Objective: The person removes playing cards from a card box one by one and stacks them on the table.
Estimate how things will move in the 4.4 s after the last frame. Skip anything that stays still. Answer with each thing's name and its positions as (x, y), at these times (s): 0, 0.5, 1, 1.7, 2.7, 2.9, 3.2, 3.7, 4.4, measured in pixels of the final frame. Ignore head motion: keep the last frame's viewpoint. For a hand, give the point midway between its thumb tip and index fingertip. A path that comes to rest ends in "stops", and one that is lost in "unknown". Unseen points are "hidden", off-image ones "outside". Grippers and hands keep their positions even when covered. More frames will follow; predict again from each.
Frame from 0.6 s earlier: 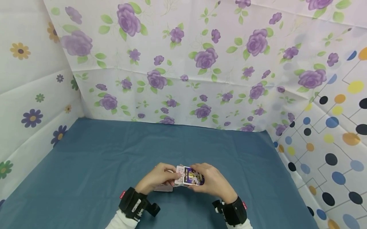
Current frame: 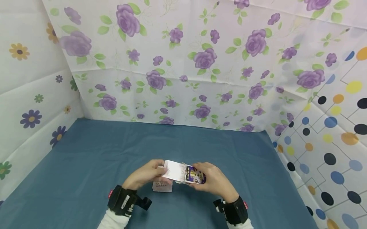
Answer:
red-patterned playing card: (174, 170) (169, 167) (160, 172) (161, 177) (163, 182) stops
left hand: (168, 169) (161, 159) (153, 163) (155, 169) (173, 165) (181, 172) (179, 175) (178, 181) (177, 179)

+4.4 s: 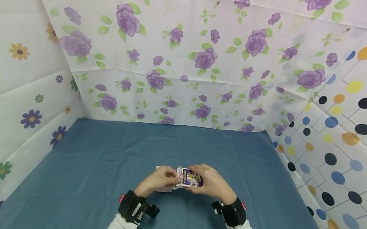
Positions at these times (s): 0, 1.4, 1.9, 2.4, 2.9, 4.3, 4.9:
red-patterned playing card: (179, 174) (173, 166) (166, 165) (161, 174) (162, 177) (162, 183) (162, 183)
left hand: (177, 179) (164, 167) (159, 160) (155, 166) (155, 169) (162, 158) (179, 180)

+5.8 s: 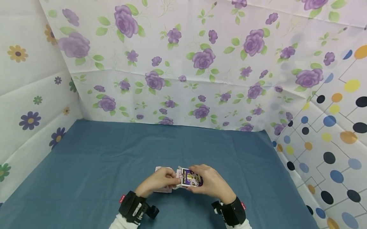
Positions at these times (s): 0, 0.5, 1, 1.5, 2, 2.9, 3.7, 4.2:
red-patterned playing card: (179, 175) (178, 176) (175, 174) (173, 170) (171, 170) (163, 169) (158, 179) (160, 180)
left hand: (177, 181) (175, 177) (170, 174) (165, 169) (162, 163) (156, 159) (153, 168) (154, 169)

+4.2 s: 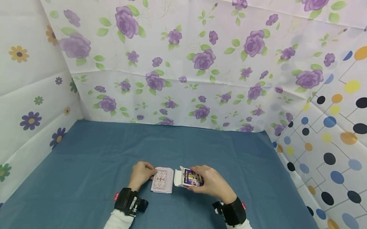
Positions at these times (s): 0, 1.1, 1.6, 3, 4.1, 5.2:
red-patterned playing card: hidden hidden hidden (177, 176) (172, 168) (160, 179)
left hand: (155, 169) (168, 164) (179, 177) (173, 177) (162, 162) (156, 166)

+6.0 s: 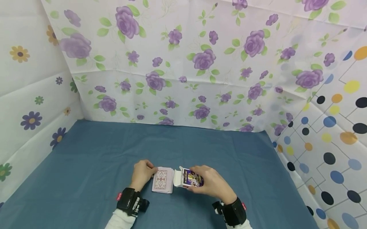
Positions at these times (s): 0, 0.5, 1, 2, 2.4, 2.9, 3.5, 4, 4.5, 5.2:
red-patterned playing card: hidden hidden hidden (174, 173) (171, 168) (164, 168) (160, 178) (162, 179) (163, 182) (163, 182)
left hand: (155, 167) (178, 171) (177, 182) (164, 172) (162, 163) (156, 159) (153, 167) (155, 168) (158, 166) (178, 182)

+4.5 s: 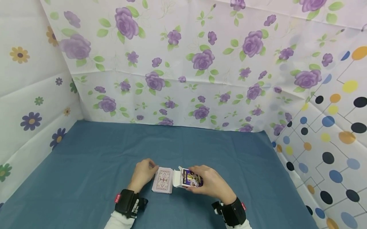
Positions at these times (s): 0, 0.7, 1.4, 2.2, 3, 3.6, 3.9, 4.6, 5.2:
red-patterned playing card: hidden hidden (176, 176) (171, 168) (159, 176) (163, 181) (164, 190) stops
left hand: (157, 166) (177, 181) (173, 176) (162, 163) (152, 166) (155, 170) (155, 168) (178, 178) (176, 182)

